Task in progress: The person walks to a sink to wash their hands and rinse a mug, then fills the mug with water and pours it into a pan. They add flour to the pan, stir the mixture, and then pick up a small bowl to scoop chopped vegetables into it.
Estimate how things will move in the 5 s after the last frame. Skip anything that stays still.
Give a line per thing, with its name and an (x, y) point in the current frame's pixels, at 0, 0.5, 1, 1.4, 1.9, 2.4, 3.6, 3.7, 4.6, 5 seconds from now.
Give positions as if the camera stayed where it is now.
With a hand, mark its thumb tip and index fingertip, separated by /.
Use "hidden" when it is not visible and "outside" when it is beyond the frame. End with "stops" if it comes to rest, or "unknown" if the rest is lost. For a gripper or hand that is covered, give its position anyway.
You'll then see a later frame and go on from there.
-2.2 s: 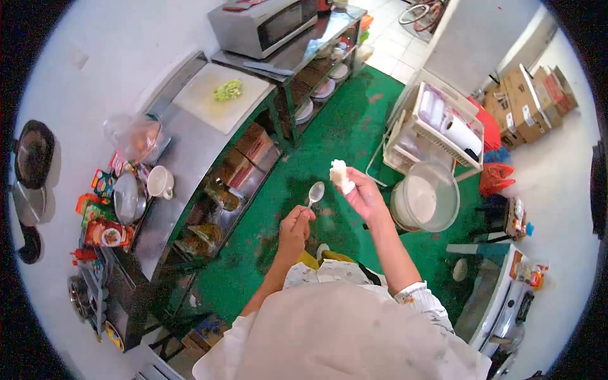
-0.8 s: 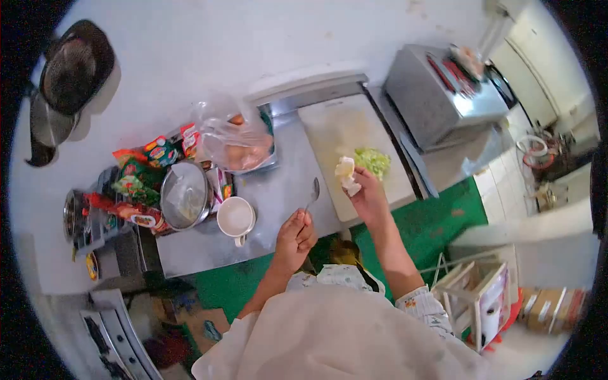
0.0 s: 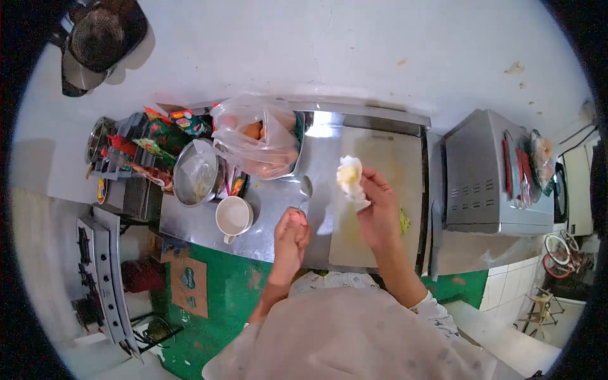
metal spoon: (305, 193) (309, 208) (290, 223) (292, 216) (316, 194) (312, 161) hidden hidden hidden hidden
crumpled white tissue: (351, 180) (309, 192) (331, 106) (332, 105) (332, 105) (332, 105) (332, 105) (332, 105) hidden hidden
clear square plastic lid: (371, 165) (371, 165) (371, 165) (371, 165) (371, 165) (371, 165) (360, 278) (350, 336) outside outside
left hand: (293, 210)/(302, 219) (295, 223)/(303, 235) (284, 237)/(291, 245) (293, 227)/(299, 232) (309, 207)/(316, 210) (295, 228)/(303, 227) (318, 269)/(323, 263) (338, 308)/(342, 305) outside outside
right hand: (360, 174)/(353, 167) (317, 186)/(312, 178) (340, 105)/(337, 100) (325, 134)/(327, 129) (317, 200)/(314, 201) (315, 163)/(315, 162) (346, 316)/(354, 314) (339, 358)/(347, 356) outside outside

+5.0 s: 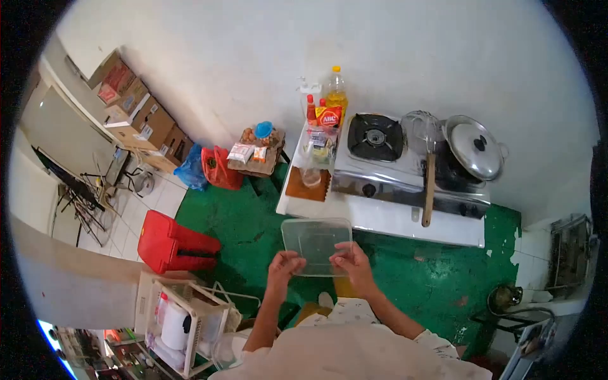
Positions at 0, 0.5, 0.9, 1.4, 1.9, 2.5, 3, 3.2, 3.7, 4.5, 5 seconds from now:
clear square plastic lid: (316, 247) (259, 160) (277, 153) (281, 153) (288, 146) (316, 147) (319, 146) stops
left hand: (295, 257)/(294, 254) (246, 167)/(246, 166) (264, 151)/(267, 152) (269, 148)/(273, 151) (277, 140)/(280, 142) (299, 143)/(299, 148) (299, 136)/(301, 141) (301, 137)/(302, 143) (264, 148)/(267, 152) (278, 336)/(279, 332) (233, 330)/(233, 323)
right hand: (336, 254)/(336, 242) (341, 128)/(341, 127) (329, 125)/(328, 121) (334, 133)/(334, 133) (334, 122)/(334, 121) (330, 125)/(329, 124) (333, 131)/(333, 130) (335, 125)/(334, 121) (314, 113)/(314, 113) (241, 298)/(238, 299) (223, 285)/(220, 284)

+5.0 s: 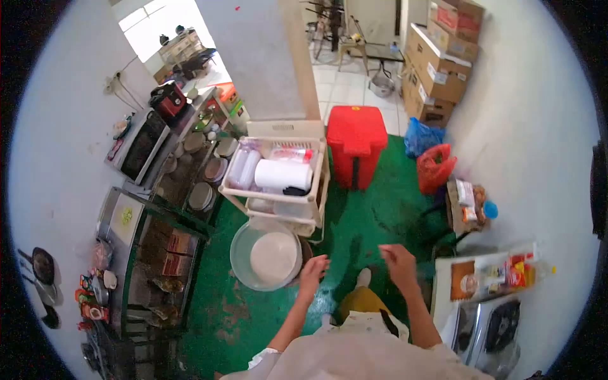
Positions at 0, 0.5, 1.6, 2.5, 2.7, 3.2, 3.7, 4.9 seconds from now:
left hand: (321, 258)/(325, 255) (385, 153)/(388, 156) (396, 49)/(397, 52) (411, 17)/(412, 19) (417, 20)/(418, 22) (419, 22)/(420, 25) (416, 23)/(417, 24) (408, 60)/(411, 62)
right hand: (385, 250)/(384, 245) (440, 149)/(439, 147) (424, 54)/(424, 54) (415, 25)/(416, 25) (418, 27)/(420, 27) (419, 29)/(422, 29) unknown

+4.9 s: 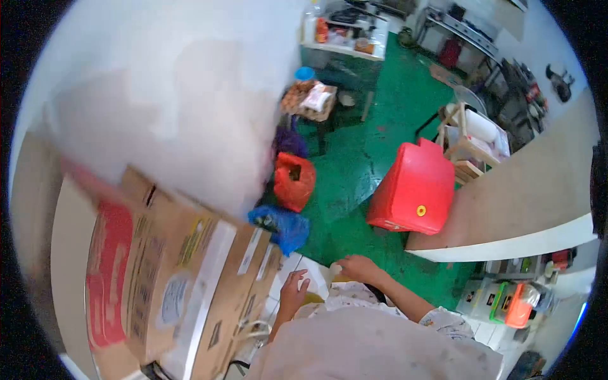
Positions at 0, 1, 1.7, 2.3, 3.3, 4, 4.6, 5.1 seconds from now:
small clear glass bowl: hidden hidden hidden hidden hidden (526, 228) (523, 230) (542, 174)
left hand: (307, 277)/(305, 268) (403, 65)/(404, 66) (444, 43)/(444, 44) (490, 61)/(490, 63) (526, 121)/(526, 124) (517, 175)/(515, 177) (515, 180)/(512, 180) (537, 169)/(535, 173)
right hand: (343, 272)/(339, 262) (446, 105)/(448, 108) (460, 43)/(460, 43) (491, 75)/(493, 78) (510, 117)/(510, 120) (519, 212)/(517, 217) (518, 228)/(520, 236) (535, 178)/(537, 179)

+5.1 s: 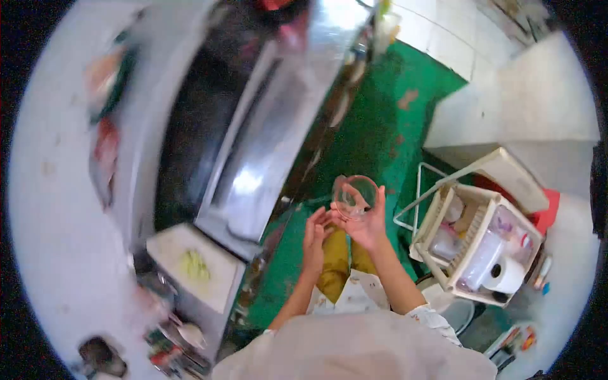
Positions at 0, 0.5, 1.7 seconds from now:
small clear glass bowl: (354, 196) (229, 332) (183, 306)
left hand: (324, 221)/(323, 208) (231, 321)/(231, 308) (183, 298)/(186, 291)
right hand: (385, 185)/(346, 185) (235, 305)/(247, 309) (190, 270)/(187, 260)

